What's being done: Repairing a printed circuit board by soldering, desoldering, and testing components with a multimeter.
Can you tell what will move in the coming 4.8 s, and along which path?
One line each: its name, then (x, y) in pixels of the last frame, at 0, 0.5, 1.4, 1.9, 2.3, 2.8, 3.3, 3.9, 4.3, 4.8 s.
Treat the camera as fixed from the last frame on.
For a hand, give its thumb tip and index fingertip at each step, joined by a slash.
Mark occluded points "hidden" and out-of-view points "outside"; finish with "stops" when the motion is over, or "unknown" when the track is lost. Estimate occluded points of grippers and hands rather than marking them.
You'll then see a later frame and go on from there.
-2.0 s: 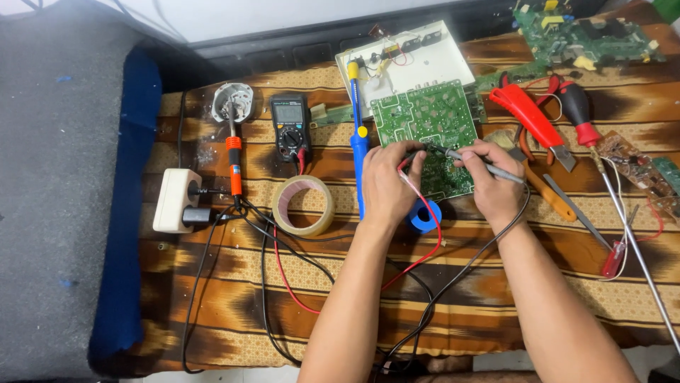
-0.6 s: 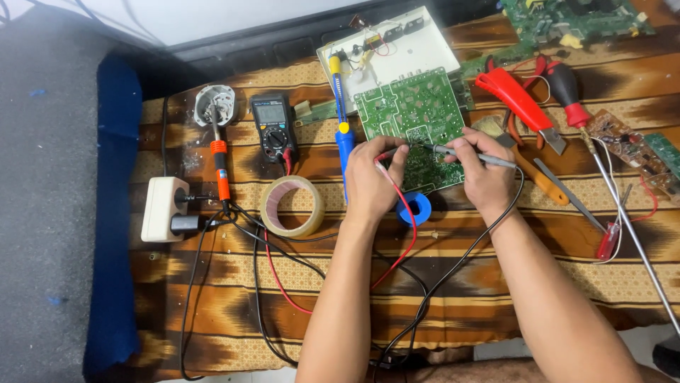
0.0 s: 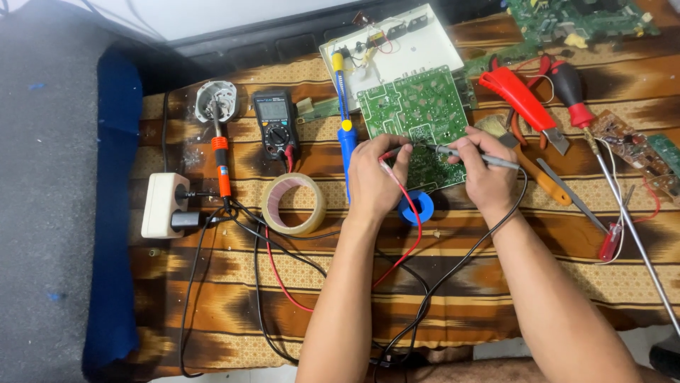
red multimeter probe: (389, 154) (388, 156) (392, 156) (384, 153) (391, 152) (389, 153) (383, 153) (376, 150) (375, 144) (382, 142)
gray-black multimeter probe: (482, 157) (485, 156) (490, 159) (474, 181) (472, 181) (476, 181) (474, 180) (478, 179) (479, 180) (501, 169)
left hand: (410, 148)/(407, 145) (408, 149)/(407, 149) (410, 149)/(409, 150) (406, 137)/(403, 137) (413, 140)/(408, 143) (411, 139)/(408, 143) (404, 141)/(402, 142) (394, 139)/(392, 140) (394, 146)/(388, 149) (402, 147)/(396, 152)
right hand: (460, 139)/(451, 147) (462, 139)/(453, 148) (468, 140)/(458, 146) (443, 161)/(440, 157) (442, 159)/(436, 155) (447, 159)/(441, 162) (447, 160)/(440, 164) (449, 159)/(444, 167) (450, 160)/(445, 170) (482, 145)/(468, 157)

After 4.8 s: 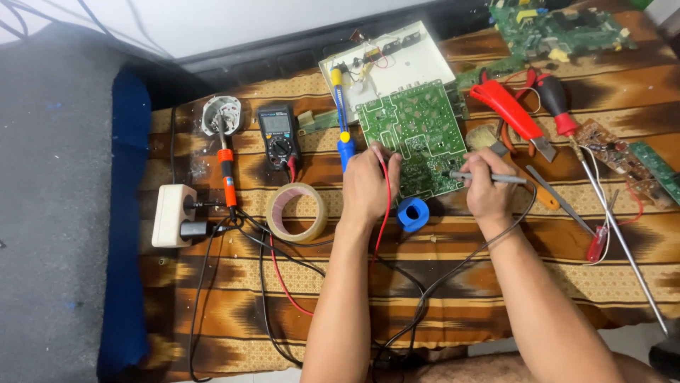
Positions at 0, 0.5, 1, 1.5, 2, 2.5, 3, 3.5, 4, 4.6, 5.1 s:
red multimeter probe: (378, 153) (384, 153) (385, 164) (390, 169) (421, 192) (499, 230) stops
gray-black multimeter probe: (492, 177) (491, 180) (479, 183) (476, 183) (453, 230) stops
orange-handled paintbrush: (514, 168) (514, 168) (514, 168) (514, 168) (514, 168) (507, 152) (441, 189) (483, 145) (457, 132) (441, 180) (457, 84)
blue solder wire spool: (413, 214) (413, 214) (413, 214) (413, 214) (413, 214) (410, 210) (406, 205) (407, 221) stops
left hand: (398, 158)/(392, 162) (402, 159)/(395, 163) (415, 155)/(411, 153) (416, 159)/(411, 158) (422, 173)/(422, 157) (443, 237)/(448, 230) (422, 210)/(396, 197) (423, 218)/(396, 216) (424, 218)/(394, 205) (419, 215)/(390, 203) (418, 212)/(390, 202)
right hand: (473, 154)/(460, 166) (478, 152)/(461, 176) (461, 161)/(457, 172) (456, 159)/(451, 169) (464, 208)/(455, 207) (523, 180)/(530, 180) (457, 203)/(456, 197) (469, 155)/(473, 150) (450, 137)/(455, 140) (430, 204)/(434, 207) (468, 90)/(461, 90)

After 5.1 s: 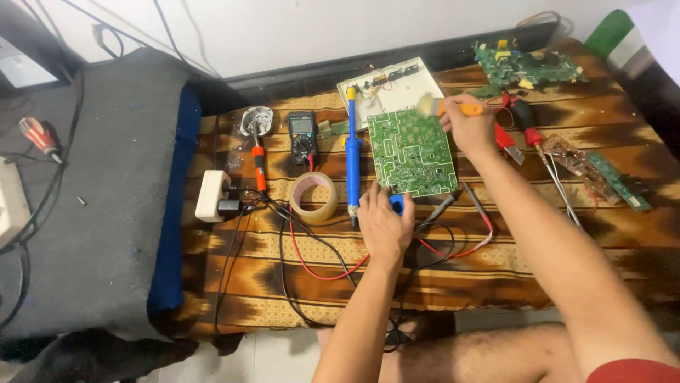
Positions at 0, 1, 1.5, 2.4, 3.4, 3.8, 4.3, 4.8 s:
red multimeter probe: (478, 207) (485, 215) (520, 189) (461, 154) (451, 149) stops
gray-black multimeter probe: (440, 210) (443, 202) (386, 151) (406, 155) stops
orange-handled paintbrush: (447, 107) (481, 155) stops
blue solder wire spool: (396, 203) (414, 215) stops
left hand: (408, 195)/(387, 189) (443, 220)/(441, 215) (379, 181)/(405, 164) (421, 149)/(420, 141) stops
right hand: (448, 104)/(443, 104) (483, 233)/(471, 223) (512, 177)/(508, 172) (450, 154)/(447, 147) (444, 148)/(440, 141) (443, 148)/(437, 143) stops

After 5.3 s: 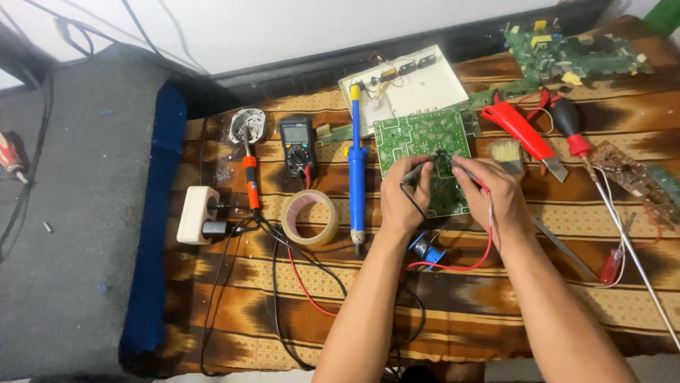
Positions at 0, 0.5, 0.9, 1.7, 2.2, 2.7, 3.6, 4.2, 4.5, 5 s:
red multimeter probe: (471, 176) (476, 177) (472, 175) (482, 177) (480, 175) (480, 171) (483, 173) (490, 175) (485, 177) (482, 176)
right hand: (455, 171)/(451, 162) (457, 170)/(452, 163) (460, 168)/(454, 162) (460, 165)/(454, 162) (462, 166)/(457, 161) (460, 164)/(457, 160) (460, 164)/(456, 160) (474, 162)/(473, 156) (465, 167)/(461, 164) (464, 167)/(458, 165)

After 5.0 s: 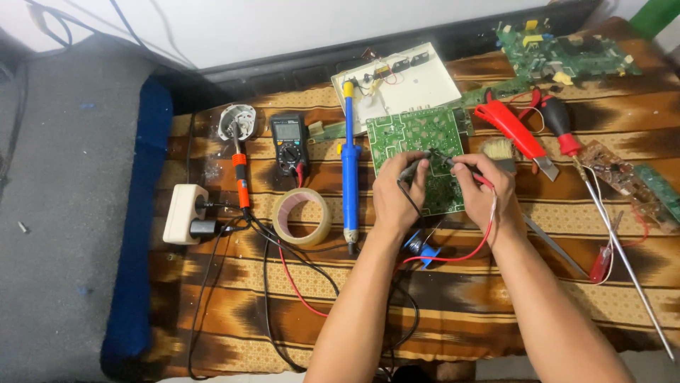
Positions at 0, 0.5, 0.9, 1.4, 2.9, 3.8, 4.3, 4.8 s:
red multimeter probe: (475, 176) (477, 171) (480, 168) (481, 170) (472, 163) (462, 170) (462, 170) (469, 168)
right hand: (457, 166)/(451, 164) (464, 163)/(459, 162) (461, 159)/(456, 153) (465, 160)/(459, 156) (458, 163)/(454, 149) (448, 165)/(446, 155) stops

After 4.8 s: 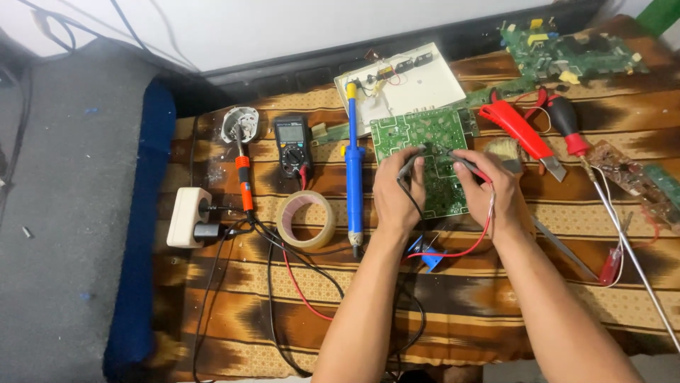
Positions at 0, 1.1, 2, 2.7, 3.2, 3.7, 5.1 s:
red multimeter probe: (474, 169) (472, 167) (472, 171) (477, 169) (477, 169) (482, 169) (490, 170)
right hand: (454, 165)/(453, 154) (458, 168)/(456, 155) (454, 168)/(451, 158) (460, 165)/(457, 156) (461, 164)/(456, 156) (465, 164)/(462, 157) (471, 159)/(466, 156)

